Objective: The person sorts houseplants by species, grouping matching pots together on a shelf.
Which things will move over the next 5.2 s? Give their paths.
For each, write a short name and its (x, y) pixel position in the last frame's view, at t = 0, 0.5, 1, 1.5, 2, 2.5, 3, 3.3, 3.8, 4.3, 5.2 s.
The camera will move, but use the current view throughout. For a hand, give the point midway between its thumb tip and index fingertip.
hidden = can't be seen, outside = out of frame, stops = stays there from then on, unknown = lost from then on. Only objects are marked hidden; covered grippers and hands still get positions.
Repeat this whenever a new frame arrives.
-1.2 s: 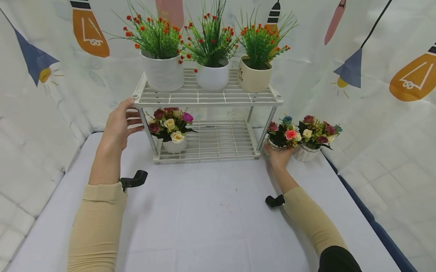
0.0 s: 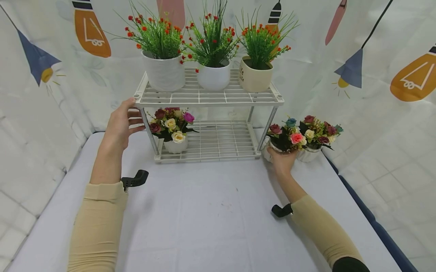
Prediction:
small white pot of roses with a bright pink bloom: (283, 143) (277, 150) (254, 153) (231, 143) (216, 136) (211, 131) stops
right hand: (277, 144) (270, 151) (247, 155) (223, 147) (208, 139) (200, 133) (206, 139) (217, 147) (243, 154) (275, 155) (309, 147)

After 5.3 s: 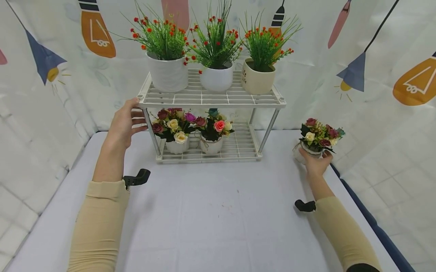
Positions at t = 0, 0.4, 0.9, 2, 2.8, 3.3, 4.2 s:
small white pot of burgundy and cream roses: (316, 142) (316, 142) (316, 142) (306, 147) (269, 151) (250, 144) (243, 131)
right hand: (310, 149) (309, 146) (309, 145) (298, 151) (261, 154) (241, 145) (235, 133)

